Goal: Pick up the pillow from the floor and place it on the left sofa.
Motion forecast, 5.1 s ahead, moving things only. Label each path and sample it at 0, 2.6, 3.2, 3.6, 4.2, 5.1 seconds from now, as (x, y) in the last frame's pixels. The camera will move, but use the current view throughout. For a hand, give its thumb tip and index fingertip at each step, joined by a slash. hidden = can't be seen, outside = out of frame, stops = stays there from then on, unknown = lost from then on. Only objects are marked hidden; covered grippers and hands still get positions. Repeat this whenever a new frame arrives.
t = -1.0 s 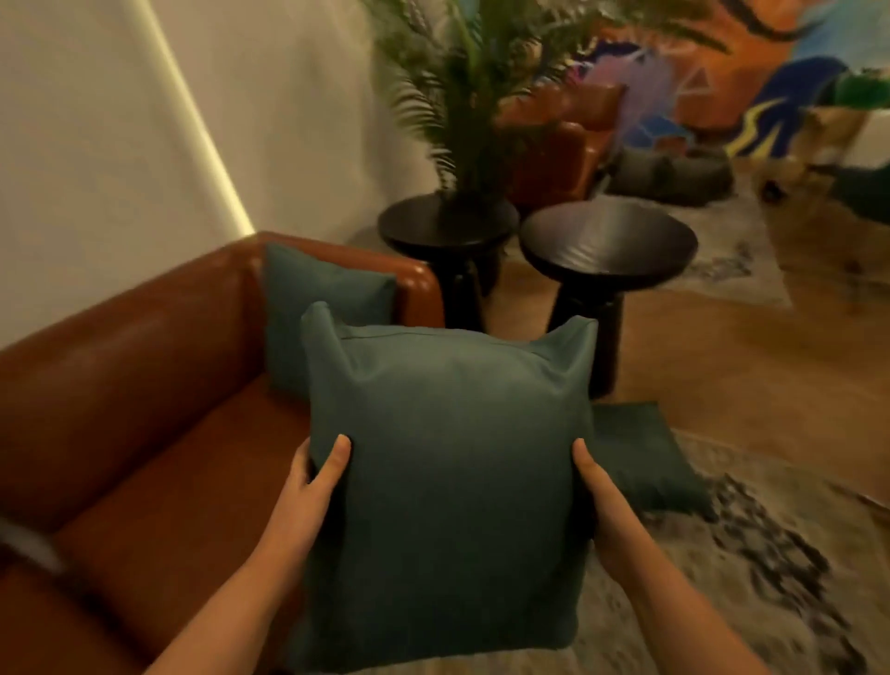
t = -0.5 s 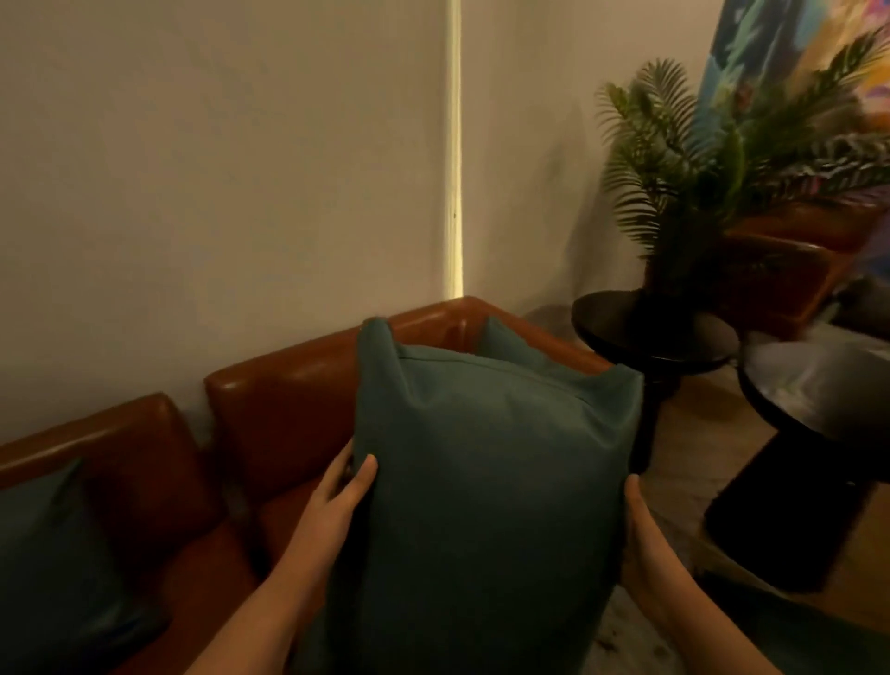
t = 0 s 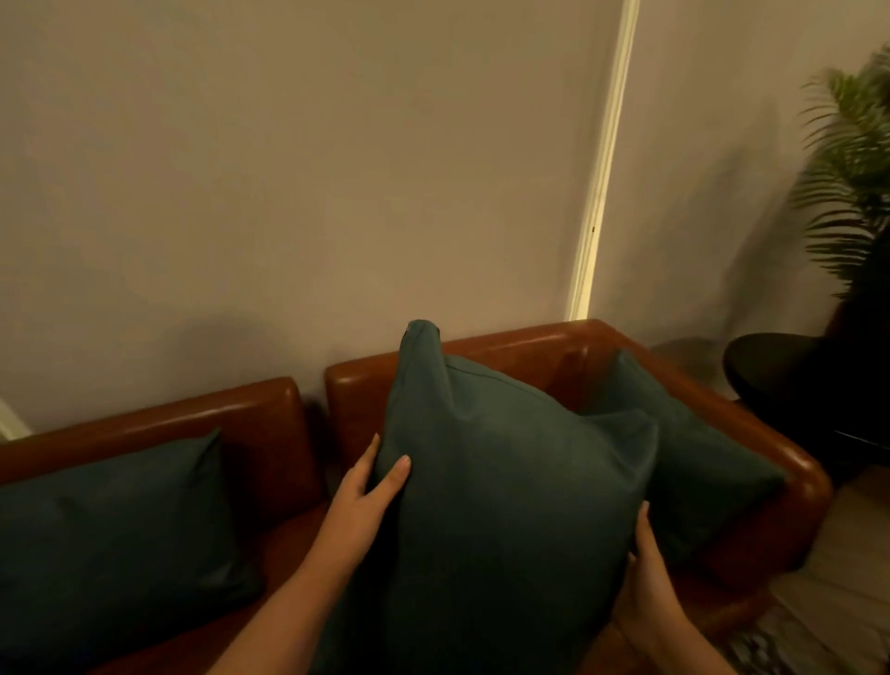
teal pillow: (501, 522) (350, 383) (345, 418) (315, 437) (314, 446) (401, 446)
left hand: (408, 455)/(389, 425) (282, 399)/(278, 402) (277, 409)/(266, 412) (205, 443)/(201, 451) (281, 441)/(266, 430) (485, 437)/(492, 458)
right hand: (628, 491)/(581, 503) (423, 380)/(413, 379) (310, 415)/(312, 414) (371, 412)/(402, 392) (359, 423)/(394, 405) (554, 442)/(553, 450)

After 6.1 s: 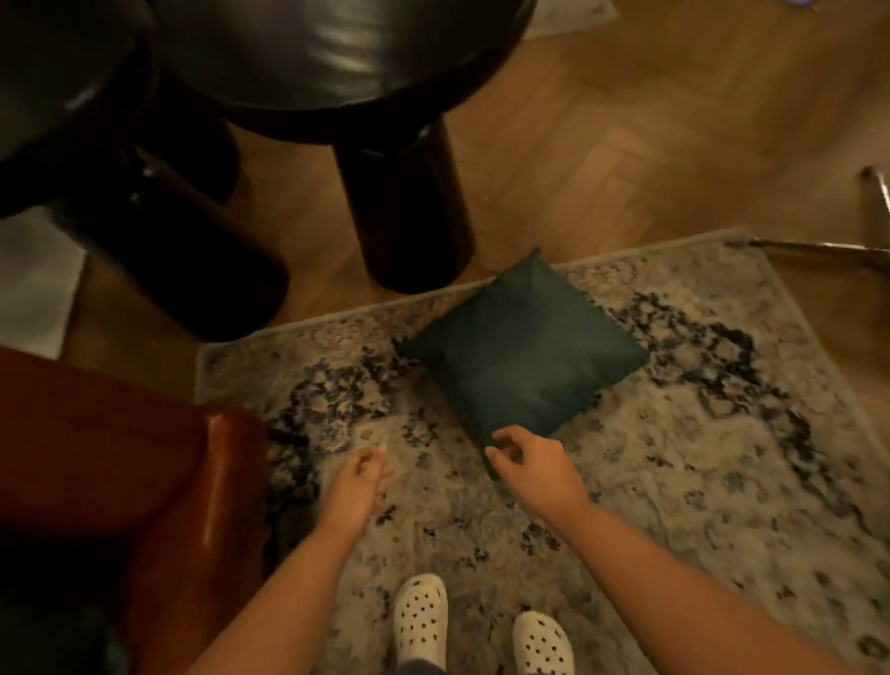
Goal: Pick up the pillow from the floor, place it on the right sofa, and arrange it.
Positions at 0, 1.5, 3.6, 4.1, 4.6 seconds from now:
teal pillow: (523, 352) (531, 348) (146, 553) outside outside
left hand: (382, 442)/(383, 449) (457, 341)/(452, 353) outside unknown
right hand: (486, 446)/(492, 433) (546, 396)/(543, 407) unknown

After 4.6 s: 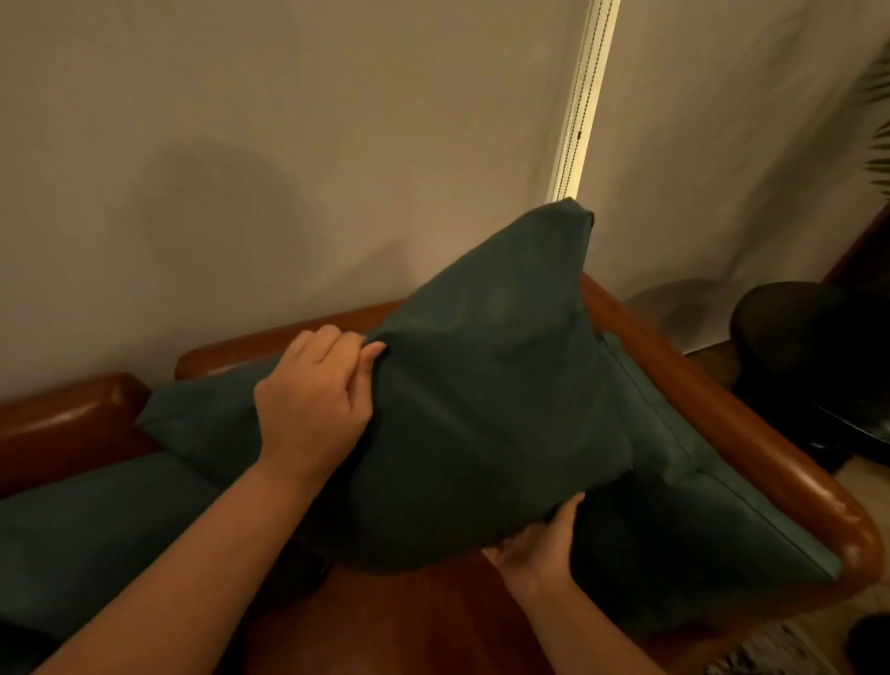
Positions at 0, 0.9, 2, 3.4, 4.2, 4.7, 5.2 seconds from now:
teal pillow: (438, 404) (433, 386) (420, 400) (401, 426) stops
left hand: (365, 331)/(351, 357) (433, 342)/(420, 351) (295, 356)/(282, 346) (384, 407)/(361, 375) (372, 399)/(325, 382) (371, 467)/(330, 391) (296, 458)/(292, 386)
right hand: (577, 484)/(519, 483) (504, 397)/(520, 407) (493, 344)/(505, 354) (461, 369)/(478, 381) (412, 417)/(405, 359) (463, 416)/(435, 343) (472, 407)/(452, 344)

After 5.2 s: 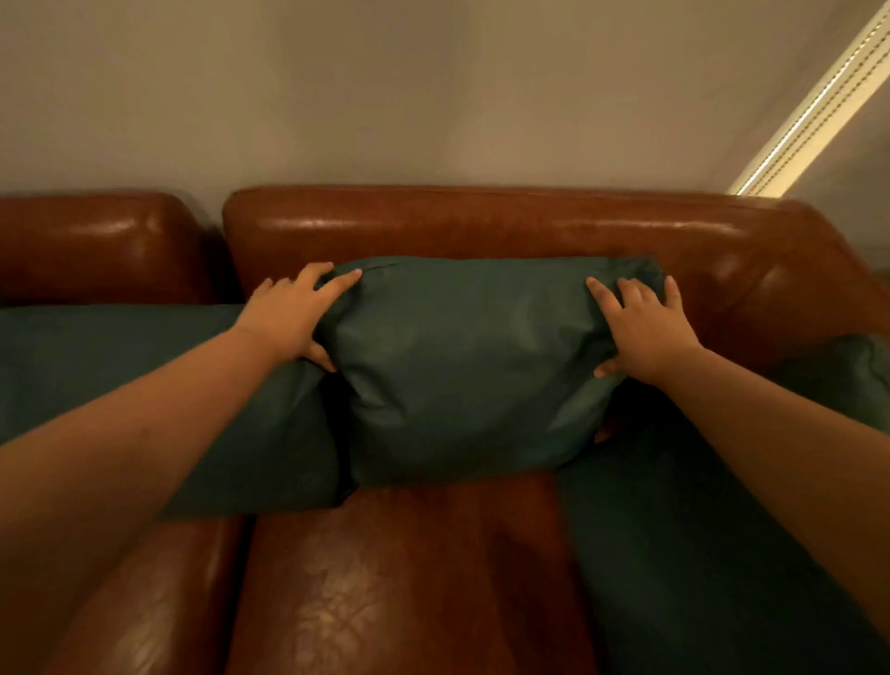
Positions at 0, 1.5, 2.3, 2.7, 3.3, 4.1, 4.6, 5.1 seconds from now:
teal pillow: (480, 369) (480, 372) (480, 372) (480, 372) (476, 371) (489, 364) (495, 350) (519, 361)
teal pillow: (737, 522) (818, 618) (824, 620) (605, 512) stops
left hand: (337, 368)/(354, 269) (769, 520)/(708, 426) (709, 480)/(655, 460) (647, 450)/(620, 418) (308, 271)/(325, 294) (491, 417)/(462, 337) (488, 366)/(458, 299) (330, 434)/(281, 376)
right hand: (593, 374)/(594, 273) outside (822, 502)/(867, 436) (759, 489)/(797, 433) (663, 265)/(658, 279) (541, 369)/(563, 316) (540, 337)/(558, 291) (491, 434)/(487, 403)

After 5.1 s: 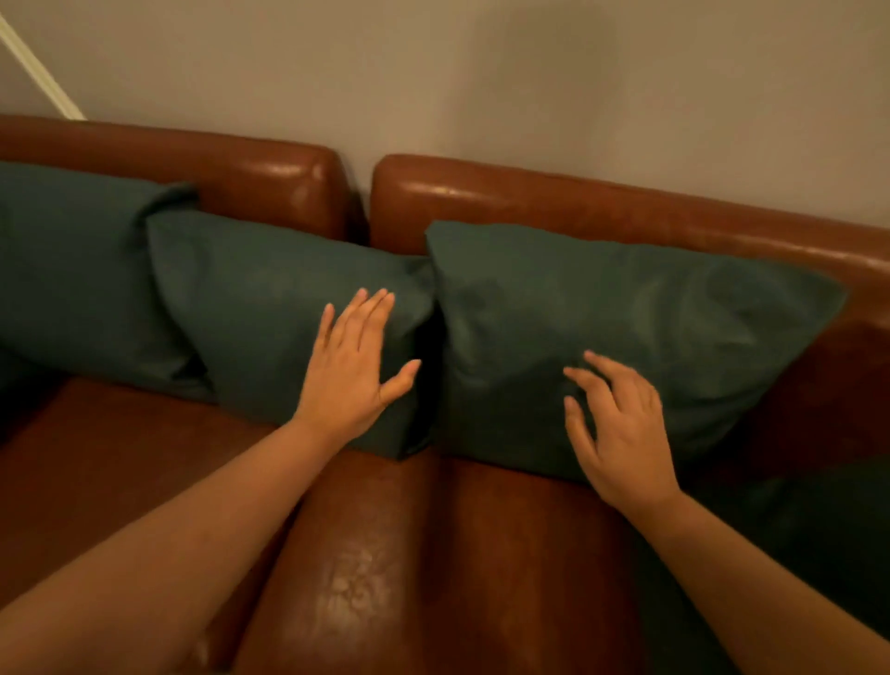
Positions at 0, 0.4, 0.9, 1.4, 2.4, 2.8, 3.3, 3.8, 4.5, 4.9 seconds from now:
teal pillow: (285, 327) (285, 327) (289, 326) (234, 327) (271, 348) (291, 356) (287, 357) (320, 341) stops
left hand: (415, 360)/(383, 301) (115, 290)/(85, 292) (147, 225)/(157, 236) (34, 247)/(49, 267) (144, 262)/(131, 261) (118, 280)/(142, 299) (136, 281)/(112, 286) (278, 308)/(263, 265) (141, 269)/(125, 253) outside
right hand: (571, 398)/(570, 371) (430, 359)/(428, 368) (401, 281)/(407, 312) (374, 330)/(373, 375) (406, 329)/(406, 341) (416, 407)/(433, 431) (410, 393)/(423, 421) (449, 330)/(473, 284) (359, 322)/(358, 303) (151, 298)/(156, 302)

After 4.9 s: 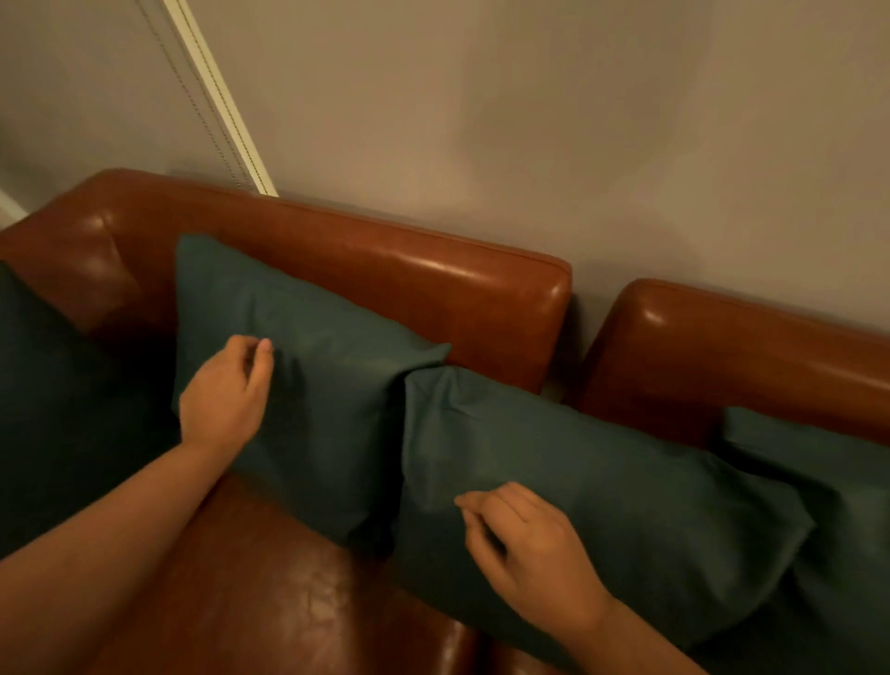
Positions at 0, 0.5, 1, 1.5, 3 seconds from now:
teal pillow: (306, 390) (300, 378) (258, 347) (249, 347) (286, 344)
left hand: (262, 339)/(258, 351) (190, 246)/(205, 266) (98, 256)/(109, 276) (198, 304)/(190, 264) (204, 267)/(202, 242)
right hand: (466, 512)/(460, 506) (333, 407)/(408, 398) (314, 351)/(374, 314) (264, 355)/(287, 310) (303, 292)/(345, 267)

